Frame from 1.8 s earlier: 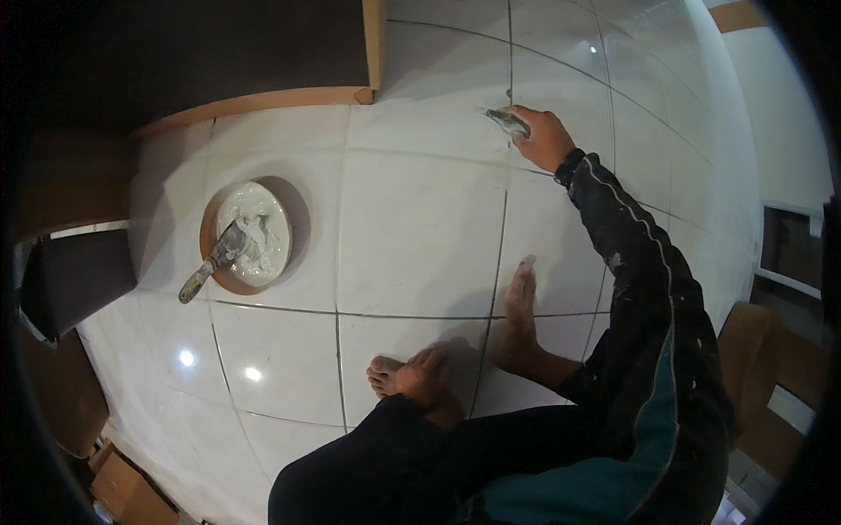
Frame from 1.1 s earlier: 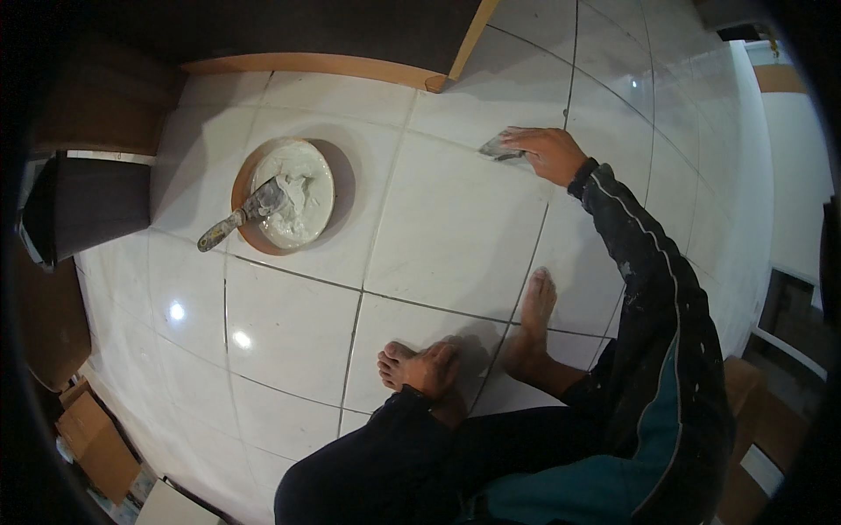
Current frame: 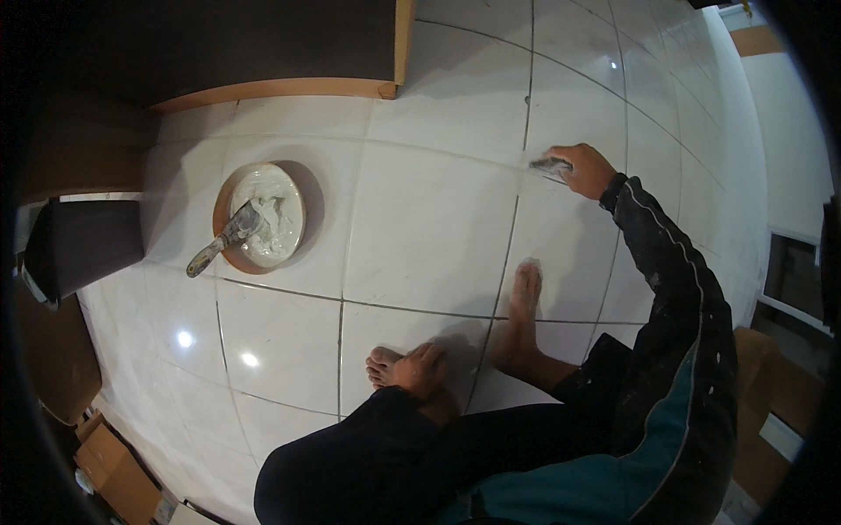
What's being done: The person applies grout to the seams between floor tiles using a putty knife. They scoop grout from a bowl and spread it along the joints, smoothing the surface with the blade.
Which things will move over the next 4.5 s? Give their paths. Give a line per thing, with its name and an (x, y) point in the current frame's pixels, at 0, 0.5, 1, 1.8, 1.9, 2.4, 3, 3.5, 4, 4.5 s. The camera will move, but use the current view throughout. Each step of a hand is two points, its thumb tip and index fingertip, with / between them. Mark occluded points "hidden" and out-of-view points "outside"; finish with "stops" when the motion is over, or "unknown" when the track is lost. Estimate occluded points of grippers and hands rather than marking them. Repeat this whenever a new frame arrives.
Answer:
flat gray grout scraper: (549, 167) (553, 142) (635, 165) (463, 201) (451, 239) (460, 214) (413, 225) (399, 272) (413, 256) (368, 249)
round tan grout bowl with putty knife: (259, 218) (259, 218) (259, 218) (263, 219) (270, 227) (370, 277) (384, 279) (390, 271) (391, 267) (370, 270)
left hand: (441, 362)/(440, 348) (386, 314)/(390, 305) (336, 280)/(302, 275) (281, 260)/(264, 258) (283, 276)/(266, 271) (388, 327)/(368, 317) (321, 301)/(312, 300) (367, 306)/(351, 301) (370, 307)/(353, 298) (377, 317)/(356, 323)
right hand: (567, 171)/(548, 158) (565, 143)/(539, 109) (666, 176)/(635, 105) (472, 192)/(464, 175) (462, 230)/(451, 212) (474, 204)/(465, 196) (417, 240)/(408, 213) (418, 283)/(405, 272) (417, 265)/(399, 255) (366, 247)/(353, 249)

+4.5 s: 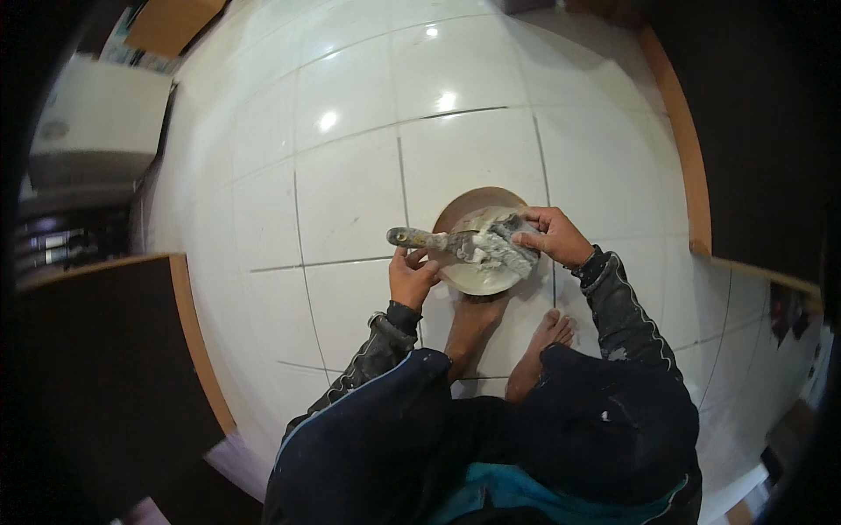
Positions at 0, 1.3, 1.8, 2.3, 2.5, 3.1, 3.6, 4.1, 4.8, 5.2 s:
flat gray grout scraper: (511, 236) (594, 151) (567, 132) (580, 159) (575, 163) (539, 143) (521, 128) (516, 142) (497, 119) (479, 112)
round tan grout bowl with putty knife: (486, 241) (403, 275) stops
left hand: (435, 261)/(420, 238) (468, 316)/(456, 302) (494, 328)/(499, 314) (497, 318)/(501, 305) (495, 314)/(499, 302) (490, 316)/(493, 302) stops
right hand: (515, 235)/(505, 218) (611, 159)/(604, 158) (591, 133)/(579, 126) (583, 175)/(579, 170) (593, 173)/(585, 165) (543, 156)/(534, 145) (538, 140)/(534, 134) (522, 146)/(515, 141) (519, 117)/(501, 123) (502, 120)/(485, 111)

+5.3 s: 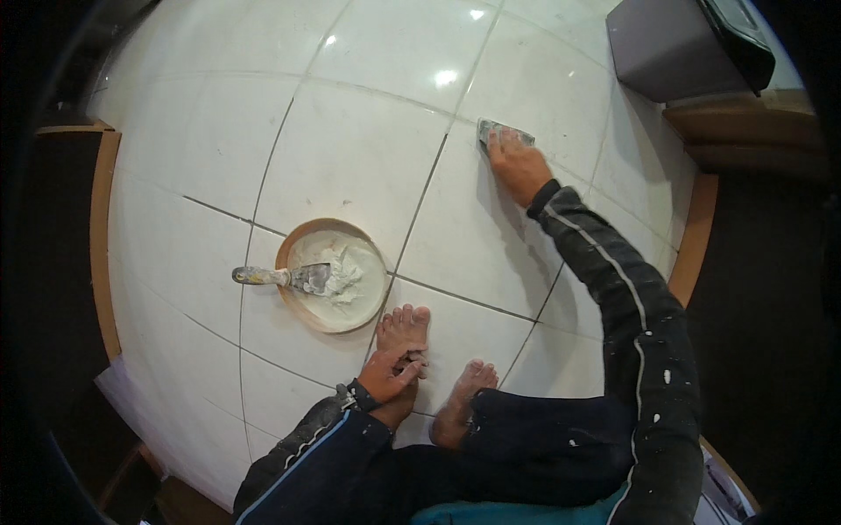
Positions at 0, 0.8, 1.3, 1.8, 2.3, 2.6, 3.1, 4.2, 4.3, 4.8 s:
flat gray grout scraper: (503, 135) (501, 129) (521, 131) (484, 153) (530, 139) (574, 170) (571, 195) (575, 183) (575, 183) (545, 281)
right hand: (503, 155)/(495, 133) (527, 136)/(502, 135) (552, 147)/(530, 129) (506, 162)/(493, 153) (556, 144)/(533, 144) (595, 182)/(578, 182) (591, 208)/(573, 198) (595, 204)/(581, 184) (593, 205)/(579, 184) (563, 300)/(550, 284)

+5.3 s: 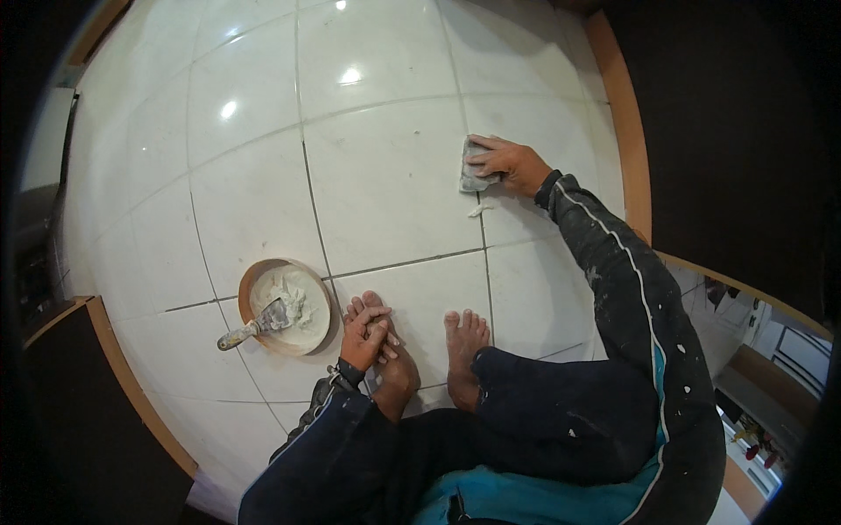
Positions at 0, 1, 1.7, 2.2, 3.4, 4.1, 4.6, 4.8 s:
flat gray grout scraper: (477, 165) (479, 223) (472, 201) (498, 206) (481, 198) (484, 152) (465, 129) (470, 171)
right hand: (504, 174)/(479, 173) (499, 237)/(483, 227) (504, 210)/(481, 205) (522, 213)/(505, 214) (507, 208)/(487, 196) (512, 157)/(499, 150) (495, 136)/(479, 125) (499, 180)/(483, 168)

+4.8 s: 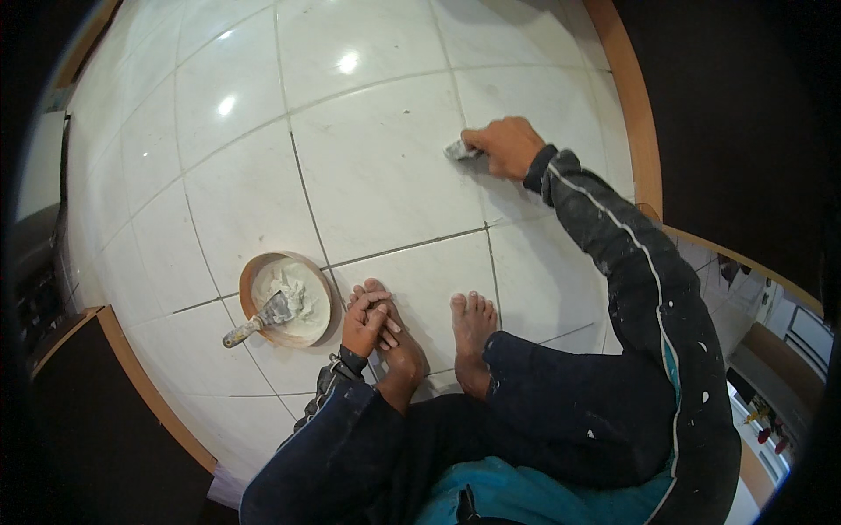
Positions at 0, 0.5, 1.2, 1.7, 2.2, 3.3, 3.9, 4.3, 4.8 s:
flat gray grout scraper: (463, 150) (481, 210) (469, 220) (403, 237) (488, 252) (375, 238) (476, 221) (349, 255) (420, 273)
left hand: (382, 307)/(388, 298) (380, 311)/(386, 299) (362, 370)/(364, 363) (355, 355)/(356, 345) (349, 348)/(350, 335) (385, 358)/(386, 353) stops
right hand: (493, 157)/(476, 146) (501, 221)/(492, 215) (472, 256)/(466, 217) (422, 258)/(408, 232) (494, 271)/(483, 252) (393, 266)/(385, 239) (474, 253)/(475, 224) (361, 279)/(354, 254) (427, 291)/(417, 268)

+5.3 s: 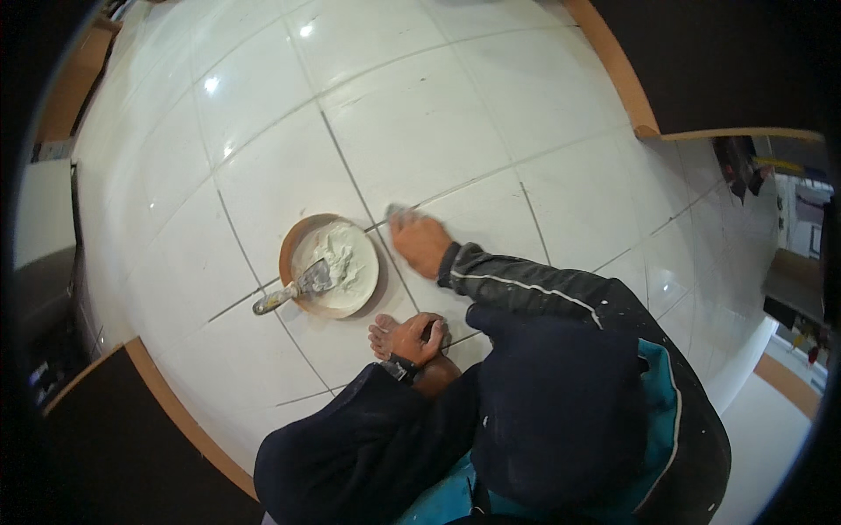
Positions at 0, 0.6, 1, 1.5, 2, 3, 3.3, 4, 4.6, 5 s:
flat gray grout scraper: (398, 215) (527, 214) (537, 182) (516, 181) (538, 238) (447, 197) (394, 250) (473, 210) (420, 223) (418, 225)
round tan grout bowl with putty knife: (328, 265) (328, 265) (328, 265) (328, 265) (328, 265) (328, 265) (328, 265) (336, 263) (305, 349) (301, 347)
left hand: (438, 323)/(439, 320) (437, 326)/(437, 322) (437, 324)/(436, 323) (437, 324)/(437, 321) (438, 322)/(438, 318) (440, 321)/(440, 314) (400, 317)/(397, 312) (337, 311)/(326, 307) (326, 387)/(321, 382) (369, 353)/(365, 345)
right hand: (410, 236)/(404, 214) (540, 224)/(524, 214) (541, 213)/(539, 184) (529, 201)/(518, 184) (554, 247)/(542, 233) (461, 222)/(447, 190) (420, 263)/(402, 234) (482, 236)/(473, 209) (428, 245)/(410, 226) (445, 237)/(431, 226)

